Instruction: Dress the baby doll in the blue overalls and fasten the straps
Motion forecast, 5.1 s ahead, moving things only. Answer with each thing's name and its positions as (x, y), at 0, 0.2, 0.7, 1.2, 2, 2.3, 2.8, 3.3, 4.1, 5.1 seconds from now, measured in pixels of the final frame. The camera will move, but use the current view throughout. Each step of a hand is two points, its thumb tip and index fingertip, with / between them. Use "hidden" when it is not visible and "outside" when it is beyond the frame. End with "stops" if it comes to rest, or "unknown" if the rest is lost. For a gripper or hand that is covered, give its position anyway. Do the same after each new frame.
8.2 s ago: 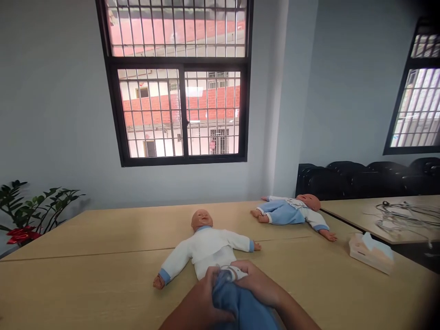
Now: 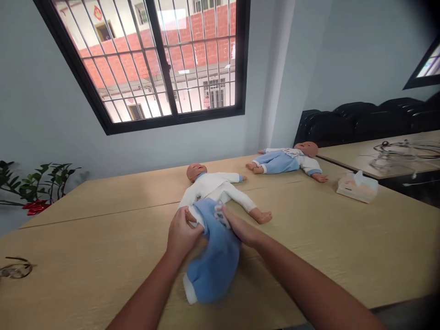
baby doll in white bodysuit: (212, 192) (212, 193) (216, 200) stops
blue overalls: (215, 249) (221, 232) (226, 225) (226, 228) (227, 236) (228, 235) (225, 229) (223, 235) (220, 230) (227, 241)
left hand: (197, 222)/(195, 213) (192, 226)/(192, 213) (197, 260)/(199, 249) (206, 288)/(208, 284) (187, 259)/(187, 270) (222, 213)/(217, 187) (208, 193)/(211, 193) (228, 216)/(228, 216) (220, 201)/(226, 199) unknown
right hand: (216, 211)/(210, 208) (224, 208)/(219, 207) (237, 197)/(234, 190) (233, 191)/(230, 198) (239, 213)/(233, 210) (231, 203)/(223, 195) (239, 204)/(233, 203) (232, 204)/(231, 206) (233, 217)/(221, 203) (230, 212)/(228, 210)

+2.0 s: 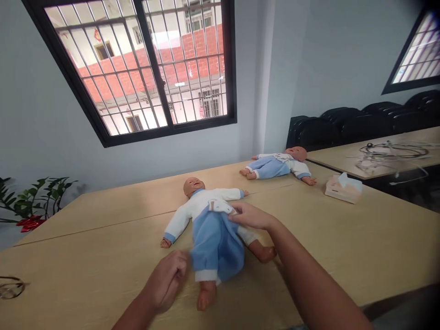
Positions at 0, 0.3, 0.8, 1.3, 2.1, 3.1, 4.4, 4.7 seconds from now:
blue overalls: (217, 241) (218, 240) (216, 235) (213, 240) (211, 235) (218, 246) (221, 249) (220, 239)
left hand: (178, 266)/(179, 277) (212, 219)/(207, 194) (199, 200)/(203, 200) (218, 222)/(219, 221) (210, 207)/(217, 205) unknown
right hand: (228, 218)/(223, 215) (219, 208)/(213, 202) (227, 209)/(223, 208) (221, 210)/(221, 211) (221, 222)/(212, 209) (221, 217)/(219, 216) (225, 211)/(222, 194) (216, 213)/(221, 193)

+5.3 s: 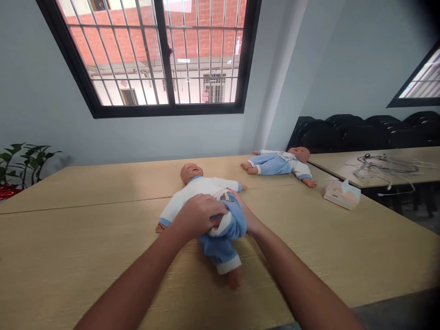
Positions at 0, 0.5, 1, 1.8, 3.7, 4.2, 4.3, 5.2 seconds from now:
blue overalls: (225, 229) (223, 227) (224, 226) (225, 223) (227, 215) (232, 224) (231, 222) (224, 226)
left hand: (224, 215)/(226, 216) (203, 209)/(211, 204) (217, 209)/(229, 209) (213, 205)/(222, 203) (256, 245)/(262, 232) (215, 212)/(209, 214) (210, 206)/(207, 212) (196, 199)/(202, 196)
right hand: (222, 205)/(225, 186) (225, 197)/(224, 188) stops

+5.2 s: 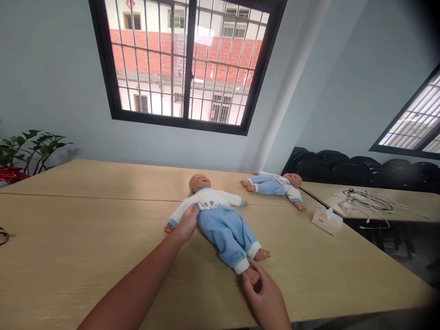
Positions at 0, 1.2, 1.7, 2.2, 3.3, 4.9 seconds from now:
baby doll in white bodysuit: (214, 211) (217, 216) (215, 214) (211, 218) (194, 223) (198, 236)
blue overalls: (225, 232) (229, 233) (226, 229) (223, 237) (189, 243) (190, 261)
left hand: (204, 205)/(208, 204) (209, 237)/(210, 232) (210, 224)/(209, 217) (205, 216)/(203, 204) (209, 314)/(207, 299) outside/(149, 321)
right hand: (244, 272)/(244, 258) (265, 263)/(258, 266) (269, 260)/(266, 270) (236, 301)/(244, 306) (209, 243)/(210, 242) (185, 316)/(181, 290)

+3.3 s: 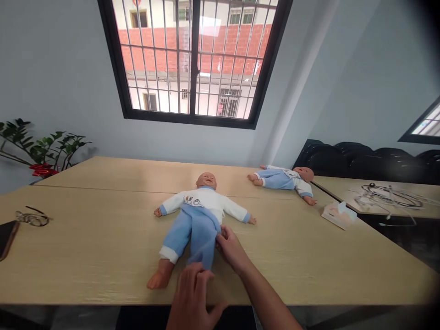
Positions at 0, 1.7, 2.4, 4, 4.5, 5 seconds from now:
baby doll in white bodysuit: (199, 213) (201, 223) (203, 226) (215, 220) stops
blue overalls: (195, 231) (195, 245) (195, 245) hidden hidden (211, 234)
left hand: (212, 291)/(210, 278) (159, 319)/(161, 292) (163, 294)/(177, 307) (207, 270)/(225, 277) (202, 274)/(224, 278) (202, 285)/(228, 286)
right hand: (214, 231)/(214, 231) (189, 287)/(188, 269) (197, 296)/(191, 269) unknown

